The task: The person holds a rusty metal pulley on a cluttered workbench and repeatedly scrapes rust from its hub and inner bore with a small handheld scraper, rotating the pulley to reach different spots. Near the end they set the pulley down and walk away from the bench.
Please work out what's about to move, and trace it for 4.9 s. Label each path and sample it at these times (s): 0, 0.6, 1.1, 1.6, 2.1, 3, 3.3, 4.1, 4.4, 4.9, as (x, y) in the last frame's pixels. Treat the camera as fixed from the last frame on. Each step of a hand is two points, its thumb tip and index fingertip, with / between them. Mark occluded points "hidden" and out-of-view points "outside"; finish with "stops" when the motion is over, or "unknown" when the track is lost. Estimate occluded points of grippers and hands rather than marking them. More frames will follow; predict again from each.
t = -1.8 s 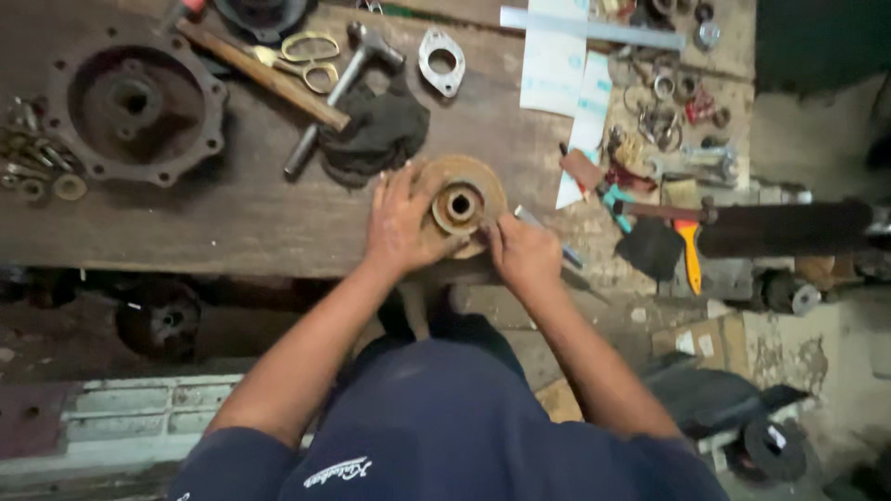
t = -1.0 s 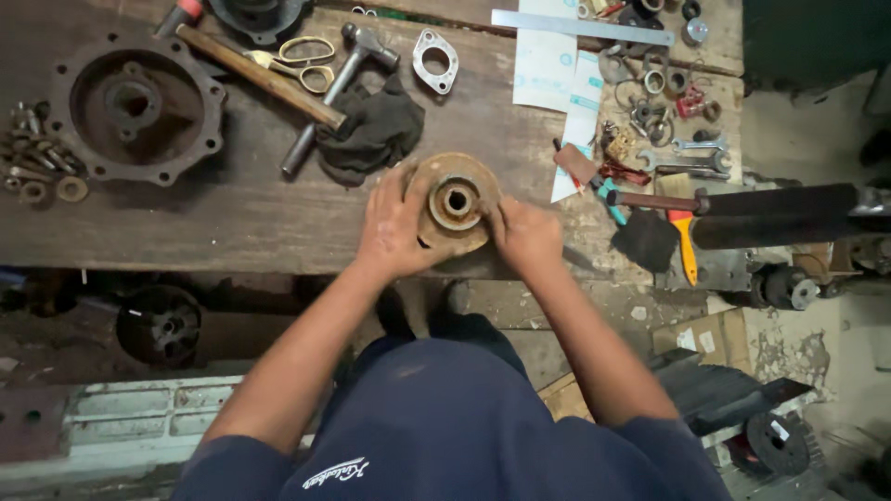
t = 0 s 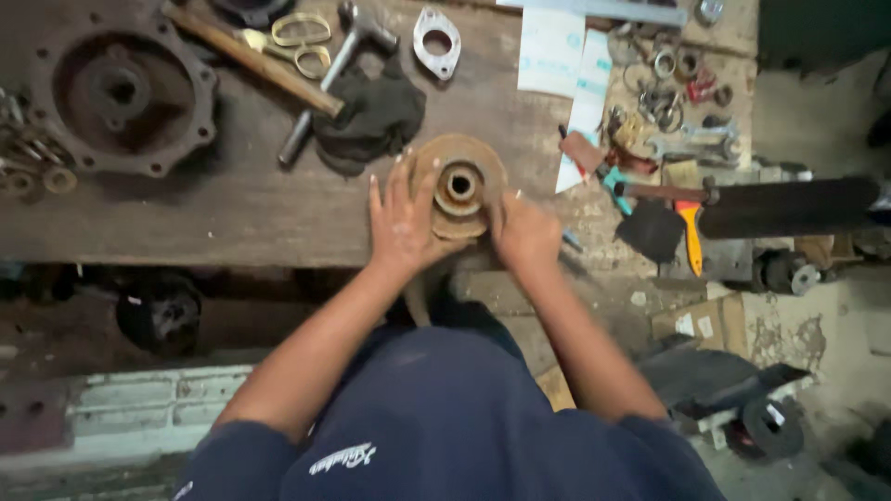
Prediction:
small handheld scraper: (491, 203) (489, 180) (490, 192) (484, 197) (497, 194) (485, 190) (485, 202) (490, 194) (486, 189) (488, 200)
left hand: (476, 239)/(437, 150) (474, 234)/(443, 135) (475, 234)/(443, 134) (482, 225)/(434, 129) (461, 249)/(426, 149) (463, 246)/(428, 149) (468, 245)/(425, 149) (493, 226)/(425, 142) stops
right hand: (488, 200)/(502, 197) (485, 182)/(503, 193) (487, 191)/(500, 194) (477, 185)/(496, 197) (500, 191)/(513, 198) (482, 200)/(500, 209) (476, 205)/(496, 216) (488, 182)/(508, 188) (487, 188)/(505, 193) (489, 194)/(505, 198)

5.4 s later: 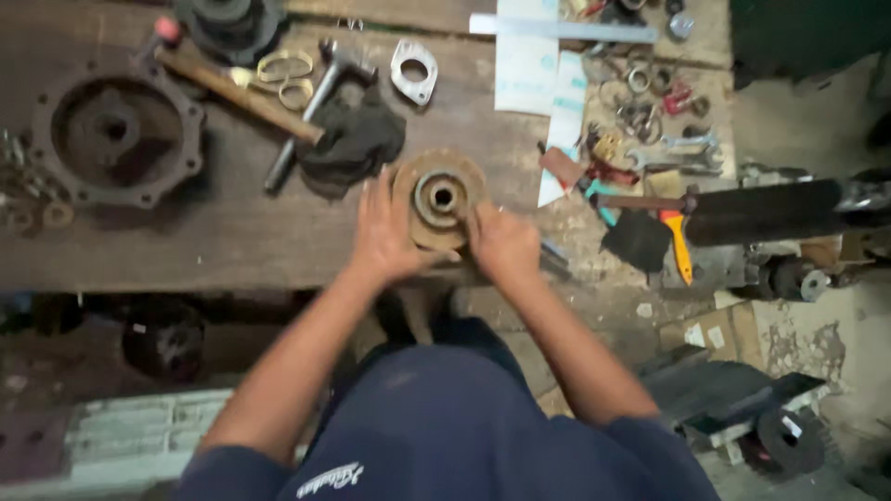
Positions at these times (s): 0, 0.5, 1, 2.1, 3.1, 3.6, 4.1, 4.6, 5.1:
left hand: (462, 248)/(412, 148) (463, 256)/(403, 169) (454, 254)/(403, 166) (457, 252)/(404, 161) stops
right hand: (466, 206)/(482, 210) (469, 199)/(486, 203) (466, 211)/(482, 216) (466, 213)/(487, 225) (467, 211)/(484, 217) (470, 213)/(488, 223) stops

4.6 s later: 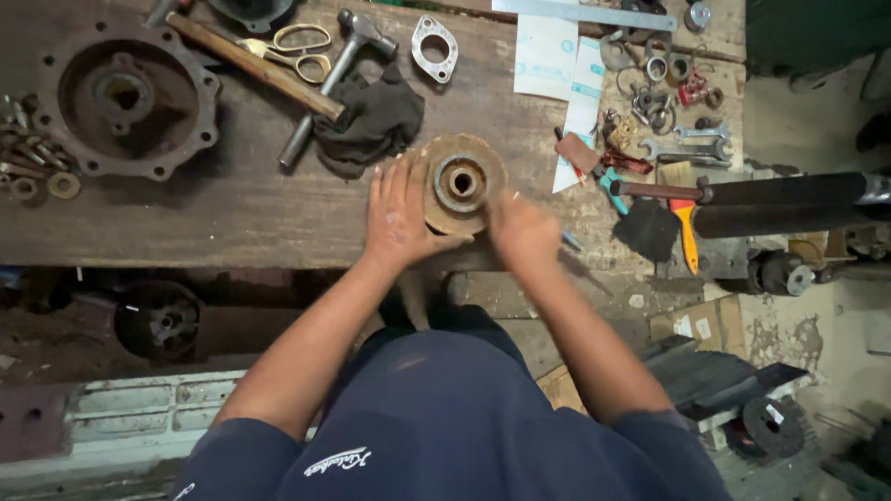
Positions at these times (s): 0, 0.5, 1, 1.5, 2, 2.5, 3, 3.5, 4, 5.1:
small handheld scraper: (491, 202) (491, 202) (478, 205) (506, 196) (483, 194) (477, 213) (487, 206) (477, 209) (481, 209) (488, 206)
left hand: (474, 240)/(424, 141) (474, 238)/(425, 138) (471, 239)/(437, 123) (482, 238)/(425, 161) (465, 250)/(440, 151) (461, 248)/(439, 154) (464, 247)/(439, 151) (462, 248)/(440, 150) (470, 246)/(444, 149) (474, 245)/(445, 144)
right hand: (486, 197)/(506, 208) (482, 199)/(501, 211) (477, 192)/(497, 202) (505, 192)/(516, 194) (480, 194)/(502, 202) (484, 206)/(501, 205) (488, 197)/(502, 203) (482, 200)/(499, 205) stops

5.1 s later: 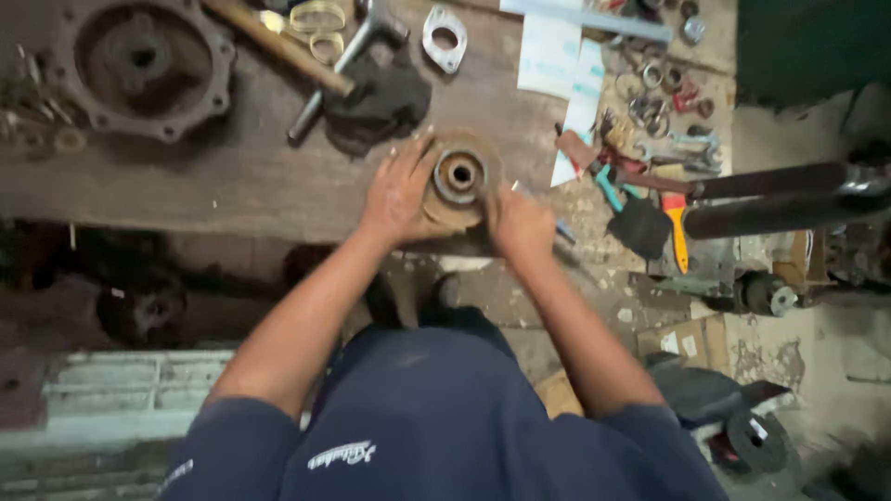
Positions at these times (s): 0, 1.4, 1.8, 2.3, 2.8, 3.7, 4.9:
small handheld scraper: (489, 193) (496, 182) (482, 198) (494, 184) (492, 173) (502, 193) (494, 175)
left hand: (474, 228)/(451, 125) (482, 220)/(428, 130) stops
right hand: (480, 186)/(499, 194) (486, 185)/(503, 193) (486, 191)/(504, 197) (489, 184)/(505, 194) (486, 187)/(499, 186) (499, 189)/(516, 196) (480, 176)/(499, 184)

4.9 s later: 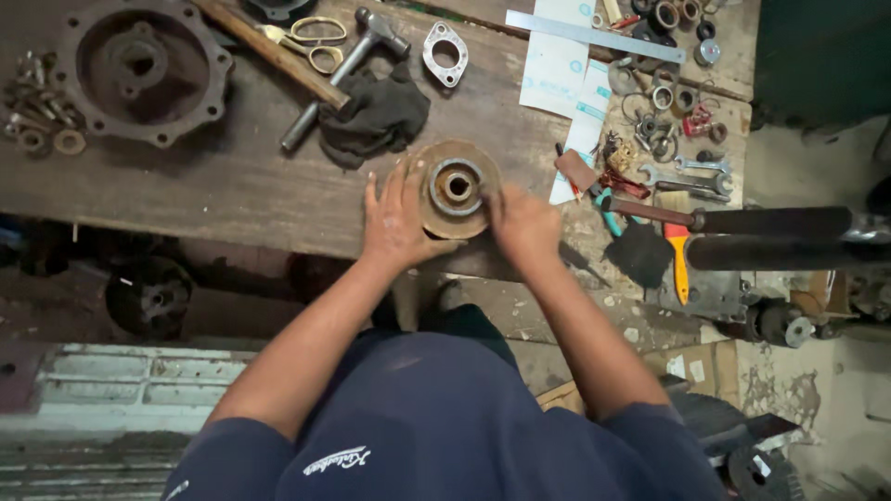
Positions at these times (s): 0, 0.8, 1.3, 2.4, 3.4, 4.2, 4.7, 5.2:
small handheld scraper: (490, 195) (487, 204) (484, 210) (475, 182) (472, 189) (467, 193) (467, 185) (465, 176)
left hand: (470, 243)/(423, 148) (479, 229)/(415, 140) (465, 221)/(427, 142) (464, 227)/(427, 162) (464, 231)/(428, 154) (464, 217)/(425, 151) (461, 225)/(430, 149) (437, 245)/(454, 142)
right hand: (476, 195)/(495, 204) (511, 240)/(519, 239) (484, 219)/(490, 208) (472, 192)/(486, 190) (475, 187)/(486, 185) (469, 191)/(480, 190) (465, 186)/(477, 185) (466, 194)/(473, 179)

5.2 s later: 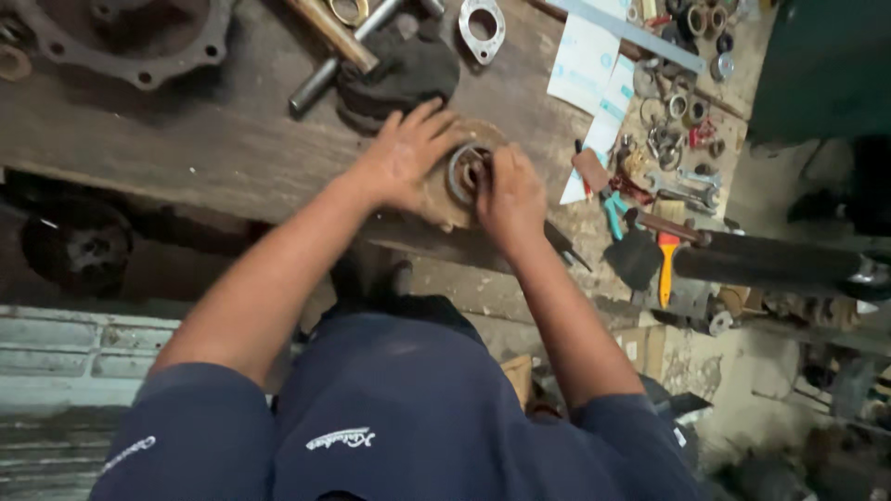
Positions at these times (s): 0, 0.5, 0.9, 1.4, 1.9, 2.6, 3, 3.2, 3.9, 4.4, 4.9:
small handheld scraper: (482, 161) (489, 174) (480, 182) (493, 166) (481, 176) (483, 162) (484, 163) (489, 154) (487, 160) (486, 164) (518, 161)
left hand: (449, 234)/(481, 127) (451, 232)/(484, 125) (449, 229)/(481, 125) (449, 229)/(484, 124) (452, 230)/(475, 121) (485, 222)/(471, 114) (477, 226)/(478, 122) (471, 229)/(484, 121) (467, 231)/(491, 121) (464, 230)/(488, 123) (460, 228)/(512, 123)
right hand: (480, 180)/(490, 167) (483, 178)/(495, 172) (475, 190)/(489, 190) (485, 177)/(497, 173) (476, 182)/(491, 179) (478, 168)/(490, 164) (479, 173)/(493, 172) (485, 169)/(496, 166) (486, 180)/(495, 176) (481, 177)/(494, 177) (506, 164)/(518, 163)

